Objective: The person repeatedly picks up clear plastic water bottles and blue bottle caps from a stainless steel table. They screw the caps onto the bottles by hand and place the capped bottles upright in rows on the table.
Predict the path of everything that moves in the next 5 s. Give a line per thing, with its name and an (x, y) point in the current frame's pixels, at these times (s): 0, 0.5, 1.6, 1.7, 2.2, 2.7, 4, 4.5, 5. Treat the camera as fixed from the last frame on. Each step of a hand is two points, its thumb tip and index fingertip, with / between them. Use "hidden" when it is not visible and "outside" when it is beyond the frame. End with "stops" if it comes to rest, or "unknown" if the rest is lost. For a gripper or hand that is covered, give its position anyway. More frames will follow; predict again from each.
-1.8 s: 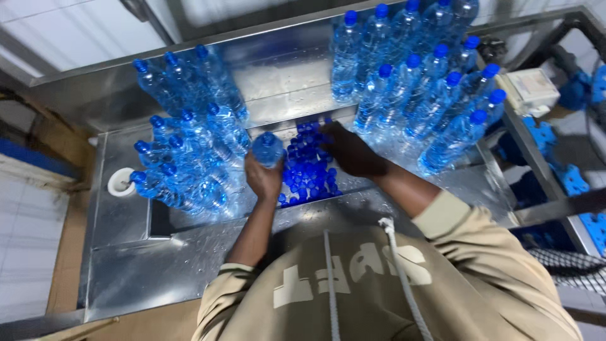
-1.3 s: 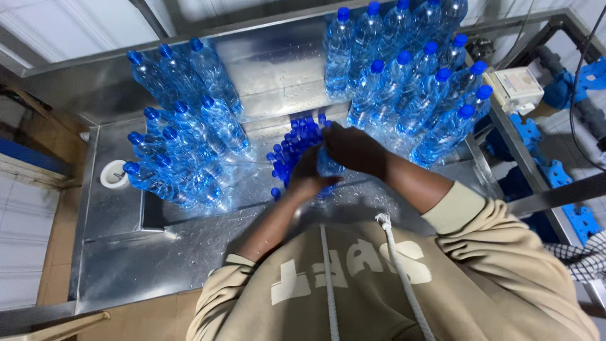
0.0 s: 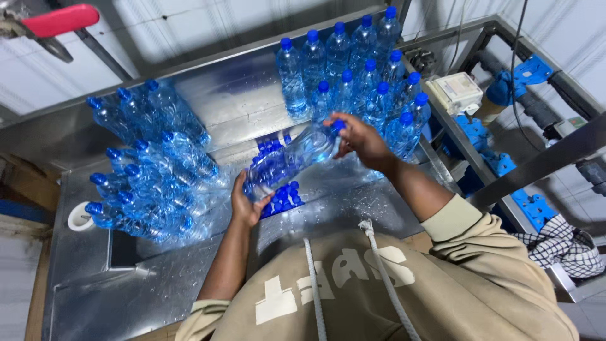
clear plastic water bottle: (292, 159) (296, 164) (349, 134) (348, 131) stops
clear plastic water bottle: (193, 159) (193, 159) (193, 159) (193, 159) (193, 159) (193, 159) (195, 190) (262, 201) (289, 195)
blue bottle cap: (338, 126) (350, 133) (349, 106) (351, 102) stops
blue bottle cap: hidden hidden hidden hidden hidden hidden hidden (291, 175) (331, 170)
left hand: (242, 172)/(251, 175) (245, 168)/(245, 172) (248, 224)/(240, 219) (249, 227)/(239, 223) (258, 210)/(254, 202) (235, 202)/(243, 200) (194, 205)/(212, 208) (225, 205)/(226, 202) (247, 195)/(251, 199)
right hand: (339, 140)/(334, 123) (339, 131)/(339, 135) (342, 109)/(348, 100) (342, 106)/(350, 97) (261, 198)/(257, 176) (270, 201)/(270, 201) (188, 168)/(179, 158) (306, 181)/(301, 169) (323, 166)/(324, 158)

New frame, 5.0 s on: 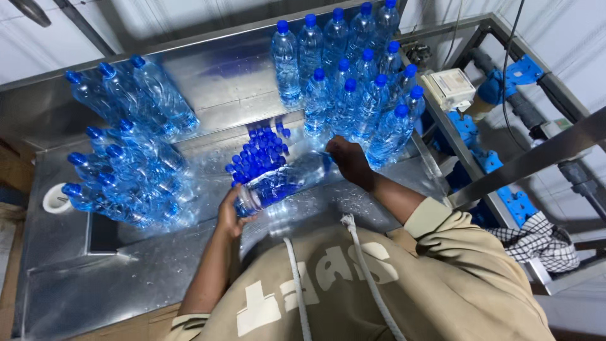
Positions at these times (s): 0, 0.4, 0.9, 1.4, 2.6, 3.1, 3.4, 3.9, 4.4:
clear plastic water bottle: (284, 182) (302, 176) (338, 145) (361, 134) stops
clear plastic water bottle: (144, 200) (144, 200) (144, 200) (154, 201) (176, 198) (197, 189) (198, 186) (206, 197) (263, 164)
blue bottle cap: (331, 156) (345, 136) (361, 110) (369, 106) stops
blue bottle cap: hidden hidden hidden hidden (265, 171) hidden hidden hidden (309, 145)
left hand: (240, 181)/(243, 184) (280, 198)/(264, 183) (290, 199)/(284, 169) (198, 209)/(147, 209) (194, 189)/(156, 190) (221, 179)/(188, 170) (223, 186)/(196, 173) (190, 195)/(203, 193) (211, 164)/(231, 172)
right hand: (320, 153)/(321, 145) (336, 144)/(346, 164) (342, 115)/(347, 115) (358, 113)/(372, 101) (257, 177)/(261, 170) (180, 172)/(168, 158) (173, 170)/(162, 162) (205, 187)/(198, 183) (311, 141)/(304, 141)

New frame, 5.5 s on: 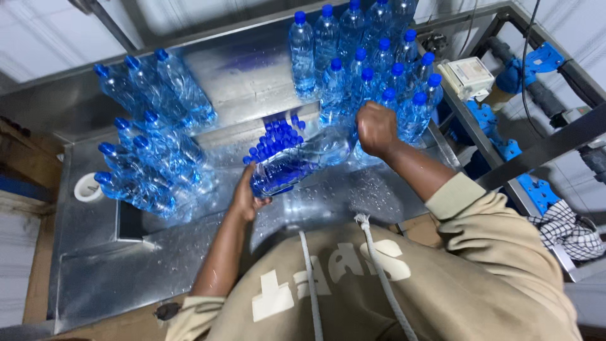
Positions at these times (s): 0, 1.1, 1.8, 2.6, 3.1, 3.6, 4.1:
clear plastic water bottle: (305, 159) (335, 117) stops
clear plastic water bottle: (137, 195) (137, 195) (137, 195) (212, 186) (222, 188) (230, 188) (263, 170)
blue bottle cap: hidden hidden (247, 185) hidden hidden hidden (306, 154)
left hand: (255, 161)/(261, 170) (249, 198)/(260, 188) (182, 178)/(135, 185) (232, 178)/(196, 155) (242, 187)/(217, 169) (230, 196)/(214, 169) (230, 173)/(214, 163)
right hand: (354, 128)/(360, 137) (324, 108)/(341, 85) (238, 199)/(235, 189) (207, 165)/(203, 164) (215, 171)/(213, 171) (210, 175)/(192, 171) (300, 136)/(296, 149)

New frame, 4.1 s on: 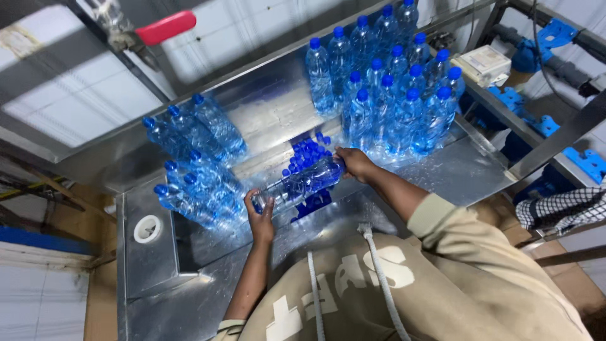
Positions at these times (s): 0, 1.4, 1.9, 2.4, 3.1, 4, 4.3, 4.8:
clear plastic water bottle: (298, 185) (378, 141) (377, 132) stops
clear plastic water bottle: (216, 197) (216, 197) (216, 197) (216, 197) (212, 193) (263, 196) (280, 198) (338, 169)
blue bottle cap: (340, 161) (376, 115) (382, 104) stops
blue bottle cap: hidden hidden hidden hidden (340, 181) hidden hidden (393, 135)
left hand: (269, 192)/(252, 186) (328, 202)/(316, 178) (307, 211)/(308, 207) (307, 196)/(305, 193) (224, 184)/(181, 184) (280, 200)/(250, 178) (248, 200)/(265, 202) (291, 173)/(295, 179)
right hand: (330, 146)/(328, 159) (364, 125)/(371, 115) (356, 134)/(360, 126) (300, 198)/(299, 195) (340, 187)/(337, 183) (249, 184)/(235, 177) (298, 166)/(293, 160) (372, 137)/(383, 136)

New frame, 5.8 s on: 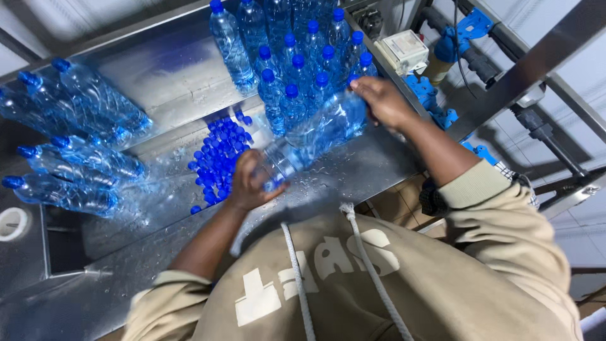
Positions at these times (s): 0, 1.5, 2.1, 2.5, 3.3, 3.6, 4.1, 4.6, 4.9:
clear plastic water bottle: (312, 137) (304, 127) stops
clear plastic water bottle: (64, 192) (64, 192) (56, 192) (86, 183) (229, 194) (239, 182) (249, 170) (256, 173) (268, 169)
blue bottle cap: (353, 82) (307, 103) stops
blue bottle cap: hidden hidden hidden (226, 156) hidden hidden hidden (256, 153) (274, 147)
left hand: (292, 179)/(280, 158) (151, 226)/(147, 218) (76, 175)/outside (110, 182)/(55, 171) (255, 194)/(218, 156) (263, 187)/(230, 153) (268, 179)/(248, 148) (274, 186)/(257, 155) (279, 185)/(266, 157)
right hand: (352, 83)/(348, 92) (202, 117)/(200, 109) (225, 167)/(228, 160) (219, 162)/(217, 157) (196, 171)/(202, 162) (220, 157)/(225, 156) (234, 142)/(254, 140) (258, 163)/(246, 154) (265, 163)/(286, 148)

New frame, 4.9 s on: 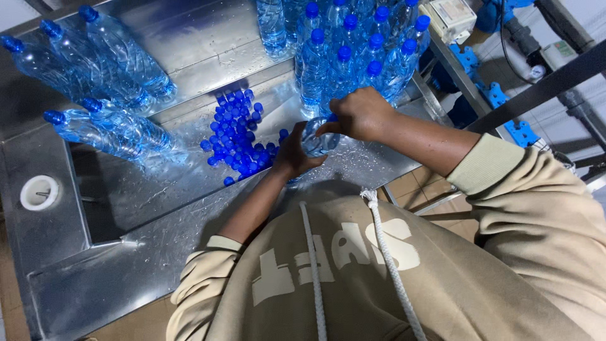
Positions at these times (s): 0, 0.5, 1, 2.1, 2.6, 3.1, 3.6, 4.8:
clear plastic water bottle: (317, 142) (312, 147) (322, 152) (273, 130) (283, 68) stops
clear plastic water bottle: (95, 134) (95, 134) (95, 134) (95, 134) (95, 134) (95, 134) (92, 134) (218, 172)
blue bottle cap: (332, 118) (327, 128) hidden (284, 104) (280, 34) (290, 31) stops
left hand: (328, 158)/(312, 130) (321, 160)/(311, 135) (331, 169)/(323, 139) (296, 142)/(265, 114) (237, 188)/(236, 187) (232, 154)/(236, 151) (108, 123)/(24, 121) (213, 189)/(193, 167)
right hand: (322, 135)/(342, 120) (334, 136)/(331, 133) (340, 156)/(335, 144) (268, 122)/(279, 112) (268, 46)/(267, 28) (249, 146)/(234, 121) (277, 156)/(277, 149) (200, 159)/(191, 156)

